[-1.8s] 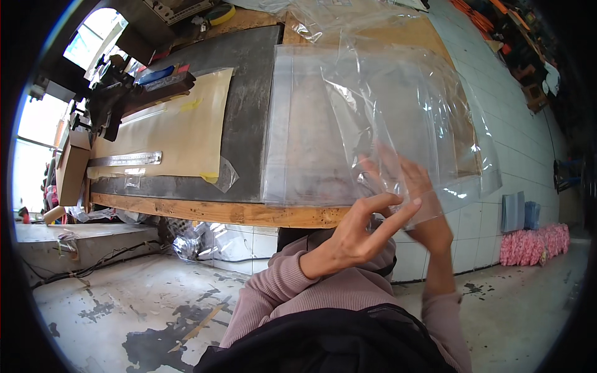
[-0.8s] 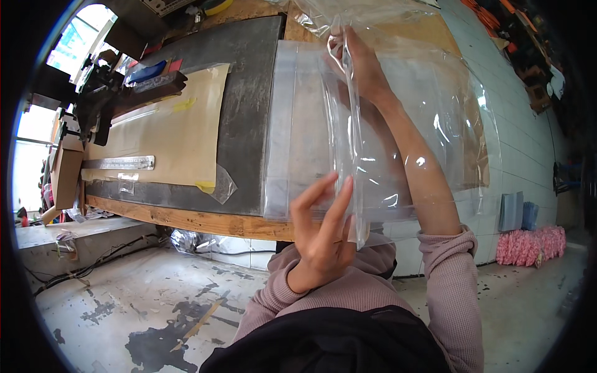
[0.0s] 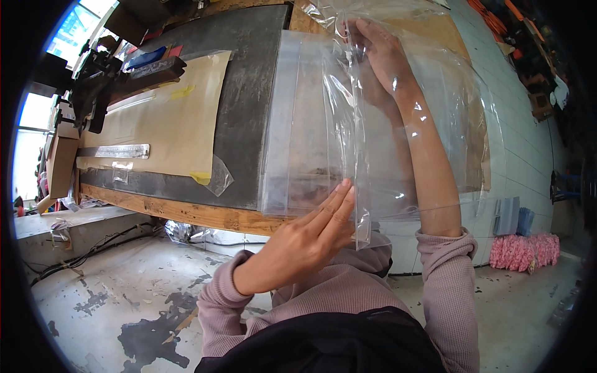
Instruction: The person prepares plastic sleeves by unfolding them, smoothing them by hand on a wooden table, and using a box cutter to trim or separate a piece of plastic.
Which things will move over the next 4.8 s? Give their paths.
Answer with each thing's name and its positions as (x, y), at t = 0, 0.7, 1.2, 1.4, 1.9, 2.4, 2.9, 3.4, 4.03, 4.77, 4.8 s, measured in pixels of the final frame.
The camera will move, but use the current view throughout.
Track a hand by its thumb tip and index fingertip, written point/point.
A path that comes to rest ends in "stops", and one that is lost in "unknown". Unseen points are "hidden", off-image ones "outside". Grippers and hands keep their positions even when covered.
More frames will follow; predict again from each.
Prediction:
clear plastic sleeve: (418, 129) (417, 128) (413, 120) (412, 121) (413, 124) (415, 127) (420, 64) (419, 77) (406, 122) (412, 121) (412, 122)
blue box cutter: (145, 58) (145, 58) (145, 58) (145, 58) (145, 58) (145, 58) (145, 58) (147, 58) (411, 72) (375, 144) (374, 146)
left hand: (345, 237)/(353, 189) (357, 100)/(346, 88) (336, 96)/(343, 97) (336, 94)/(344, 96) (332, 97)/(339, 95) (340, 98)/(346, 92) (352, 119)/(349, 114) (352, 121)/(348, 102) (346, 113)/(347, 118) (341, 135)/(339, 130) (340, 135)/(338, 131)
right hand: (359, 21)/(340, 24) (333, 44)/(332, 39) (332, 44)/(332, 45) (332, 43)/(333, 46) (330, 56)/(329, 47) (376, 283)/(356, 252) (178, 46)/(174, 42) (161, 66)/(158, 53) (447, 107)/(421, 112) (395, 198)/(378, 197) (396, 201)/(385, 201)

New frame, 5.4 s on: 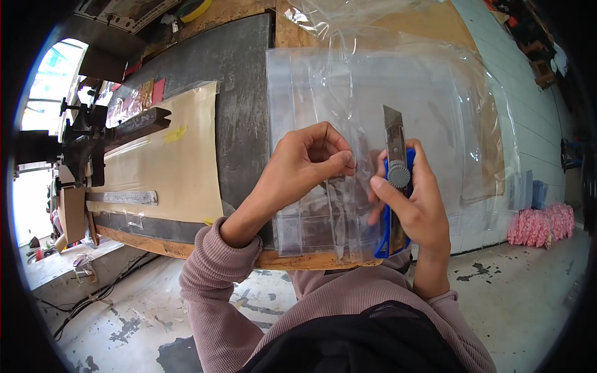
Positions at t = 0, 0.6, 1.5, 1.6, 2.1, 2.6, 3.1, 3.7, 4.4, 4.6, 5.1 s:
clear plastic sleeve: (429, 135) (422, 133) (420, 135) (419, 134) (420, 138) (422, 139) (418, 137) (419, 139) stops
blue box cutter: (396, 185) (380, 204) (374, 201) (372, 200) (369, 202) (368, 201) (370, 194) (367, 200) stops
left hand: (349, 157)/(344, 155) (348, 160)/(345, 158) (349, 156)/(344, 150) (349, 151)/(344, 146) (346, 144)/(341, 146) (345, 142)/(341, 141) (343, 140)/(339, 137) (343, 138)/(341, 137) (342, 139)/(342, 139) (341, 140)/(341, 140) (341, 130)/(334, 131)
right hand: (372, 180)/(382, 144) (364, 194)/(370, 175) (362, 198)/(367, 174) (359, 197)/(364, 172) (357, 195)/(363, 171) (355, 189)/(364, 167) (359, 178)/(366, 171) (358, 176)/(364, 171) (356, 176)/(362, 168) stops

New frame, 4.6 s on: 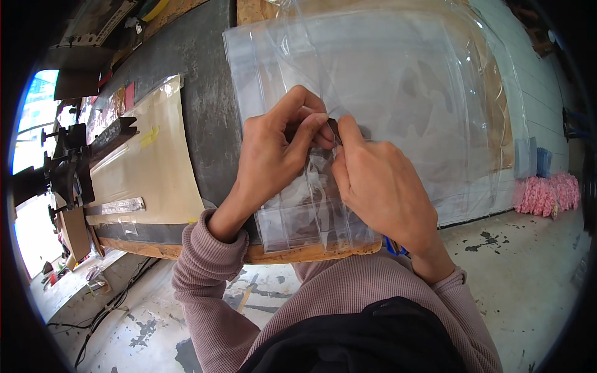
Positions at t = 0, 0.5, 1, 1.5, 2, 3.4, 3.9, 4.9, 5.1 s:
left hand: (320, 116)/(320, 116) (319, 105)/(311, 107) (318, 103)/(312, 106) (320, 104)/(313, 103) (320, 100)/(314, 101) (317, 113)/(310, 108) stops
right hand: (342, 154)/(349, 143) (342, 151)/(349, 142) (342, 150)/(351, 145) (339, 145)/(349, 149) (339, 148)/(349, 150) (332, 152)/(345, 146) (334, 153)/(344, 143) (329, 151)/(344, 142) (329, 152)/(345, 143)

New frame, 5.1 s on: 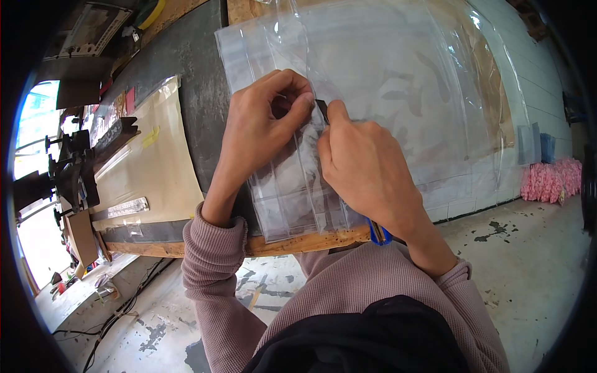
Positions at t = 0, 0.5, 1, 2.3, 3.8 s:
clear plastic sleeve: (407, 101) (405, 99) (405, 97) (407, 95) (420, 93)
blue box cutter: (350, 171) (351, 169) (354, 170) (354, 168) (376, 154)
left hand: (307, 98)/(303, 94) (306, 99)/(303, 95) (308, 98)/(305, 95) (309, 96)/(305, 94) (326, 121)/(327, 116)
right hand: (325, 139)/(341, 130) (332, 141)/(340, 131) (329, 136)/(342, 130) (331, 136)/(342, 128) (343, 94)/(355, 110)

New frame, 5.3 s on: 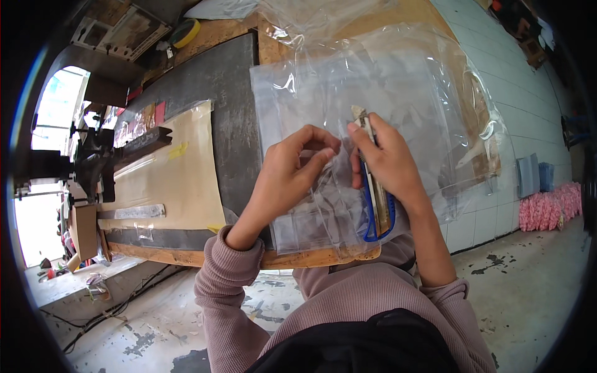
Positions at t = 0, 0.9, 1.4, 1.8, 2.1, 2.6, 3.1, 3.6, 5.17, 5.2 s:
clear plastic sleeve: (409, 132) (400, 138) (402, 133) (392, 127) (391, 127) (391, 124) (392, 123) (391, 126) (388, 133) (387, 131)
blue box cutter: (373, 179) (153, 82) (163, 92) (173, 102) stops
left hand: (332, 157)/(331, 145) (161, 81)/(140, 71) (197, 91)/(196, 72) (349, 226)/(362, 208) (362, 212)/(366, 201) (361, 215)/(360, 206) (366, 221)/(368, 210) (361, 224)/(360, 214) (299, 82)/(283, 83) (294, 82)/(282, 84)
right hand: (350, 127)/(357, 143) (377, 221)/(376, 198) (375, 248)/(372, 220) (381, 213)/(383, 209) (390, 202)/(387, 200) (385, 208)/(384, 206) (378, 217)/(380, 211) (374, 219)/(375, 214) (333, 114)/(325, 83) (333, 116)/(325, 82)

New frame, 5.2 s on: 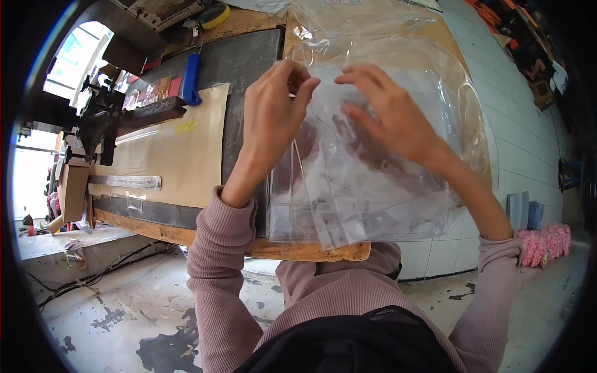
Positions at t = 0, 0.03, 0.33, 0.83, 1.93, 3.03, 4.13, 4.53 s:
clear plastic sleeve: (392, 142) (390, 141) (386, 143) (391, 142) (395, 142) (391, 141) (395, 153) (413, 158)
left hand: (316, 81)/(301, 80) (312, 81)/(300, 81) (303, 81)/(302, 83) (326, 150)/(321, 152) (308, 136)/(307, 125) (306, 141)/(301, 111) (362, 248)/(369, 232) (363, 256)/(374, 248)
right hand: (344, 116)/(341, 86) (343, 118)/(341, 86) (337, 135)/(337, 98) (337, 135)/(340, 97) unknown

